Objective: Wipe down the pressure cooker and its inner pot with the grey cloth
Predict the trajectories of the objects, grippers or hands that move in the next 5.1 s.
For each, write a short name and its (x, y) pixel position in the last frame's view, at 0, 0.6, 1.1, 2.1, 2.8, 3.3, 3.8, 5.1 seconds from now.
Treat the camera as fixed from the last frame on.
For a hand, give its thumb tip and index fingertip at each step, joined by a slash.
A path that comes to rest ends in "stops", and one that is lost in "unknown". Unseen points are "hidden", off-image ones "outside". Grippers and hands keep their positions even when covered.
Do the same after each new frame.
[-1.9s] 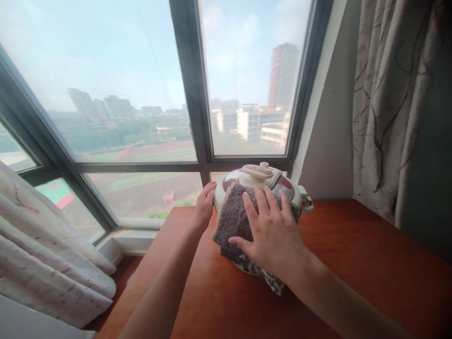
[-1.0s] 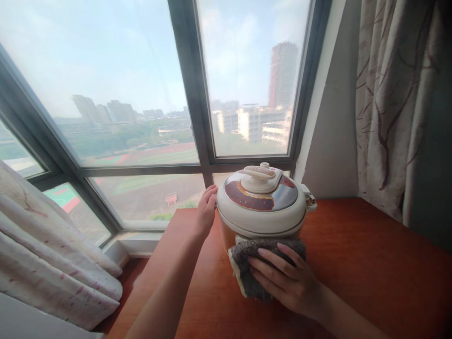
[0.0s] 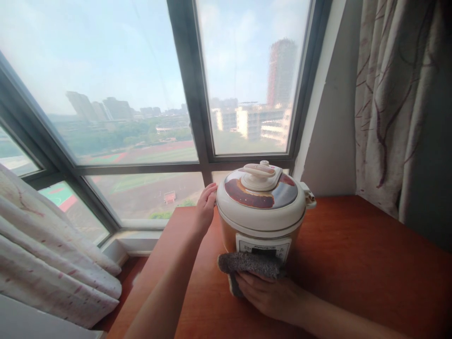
grey cloth: (251, 268) (275, 240) (253, 225) (274, 260) (287, 263) (285, 273) (297, 274) (300, 201)
right hand: (251, 293)/(237, 284) (288, 246)/(271, 234) (230, 248)/(222, 228) (280, 267)/(278, 250) (293, 250)/(304, 227) (289, 260)/(306, 244) (308, 259)/(302, 257) (302, 201)/(298, 180)

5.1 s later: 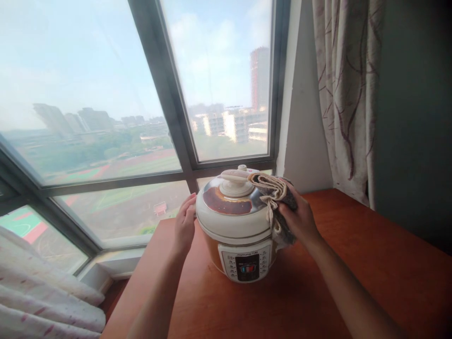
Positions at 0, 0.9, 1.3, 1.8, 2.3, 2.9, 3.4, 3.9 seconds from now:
grey cloth: (275, 203) (280, 260) (272, 280) (268, 245) (278, 225) (286, 229) (285, 225) (273, 256)
right hand: (277, 203)/(273, 183) (280, 261)/(275, 253) (273, 292)/(275, 273) (261, 272)/(264, 242) (276, 232)/(285, 212) (287, 220)/(279, 219) (285, 211)/(278, 214) (264, 276)/(272, 251)

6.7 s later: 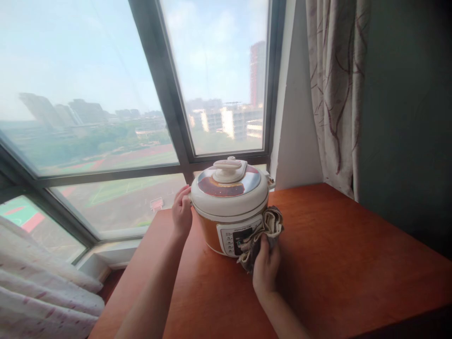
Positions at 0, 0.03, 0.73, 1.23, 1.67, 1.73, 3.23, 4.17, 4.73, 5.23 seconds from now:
grey cloth: (261, 237) (261, 234) (260, 249) (258, 259) (280, 242) (281, 237) (255, 208) (255, 167) (251, 184) (221, 220)
left hand: (187, 194)/(194, 189) (187, 194)/(194, 189) (188, 195)/(194, 190) (187, 196)/(194, 190) (186, 196)/(194, 189) (186, 196)/(194, 189) (186, 195)/(193, 190) (186, 197)/(194, 190) (187, 197)/(193, 189) (162, 208)/(167, 200)

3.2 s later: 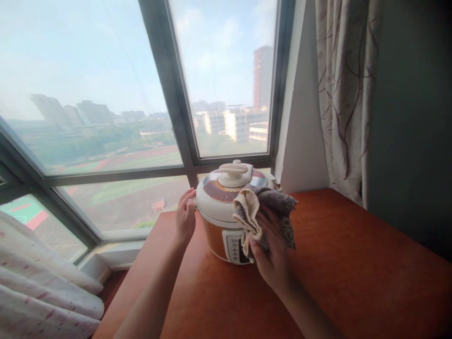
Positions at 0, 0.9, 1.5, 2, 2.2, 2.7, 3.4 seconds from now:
grey cloth: (263, 215) (261, 171) (258, 190) (226, 226) (216, 237) (214, 233) (221, 242)
left hand: (191, 198)/(198, 193) (191, 200)/(198, 193) (191, 200)/(198, 192) (166, 211)/(171, 203) (161, 239)/(168, 238) (210, 250)/(200, 227) (242, 256)/(216, 235)
right hand: (255, 237)/(248, 219) (258, 162)/(258, 167) (257, 203)/(250, 193) unknown

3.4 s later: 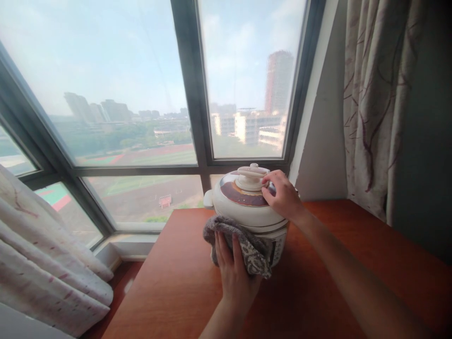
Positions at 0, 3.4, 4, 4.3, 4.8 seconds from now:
grey cloth: (237, 244) hidden (218, 185) (216, 184) (206, 186)
right hand: (266, 188)/(263, 186) (264, 189)/(266, 191) (263, 188)/(262, 179) (252, 176)/(253, 161) (239, 175)/(246, 173)

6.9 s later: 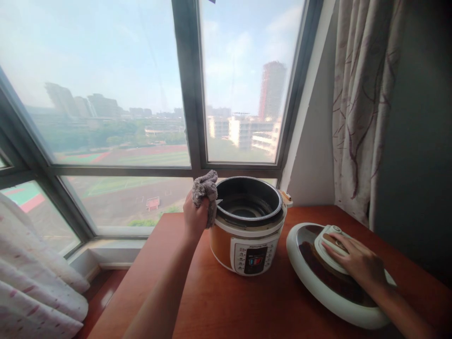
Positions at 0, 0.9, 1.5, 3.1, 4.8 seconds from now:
grey cloth: (206, 193) (206, 193) (207, 190) (223, 175) hidden
black inner pot: (248, 201) (248, 201) (248, 201) (247, 189) (255, 323)
left hand: (205, 196)/(207, 186) (205, 197)/(207, 188) (207, 193)/(209, 187) (222, 182)/(220, 179) unknown
right hand: (325, 244)/(326, 235) (304, 215)/(303, 207) (280, 196)/(278, 194) (271, 190)/(271, 188) (312, 289)/(297, 259)

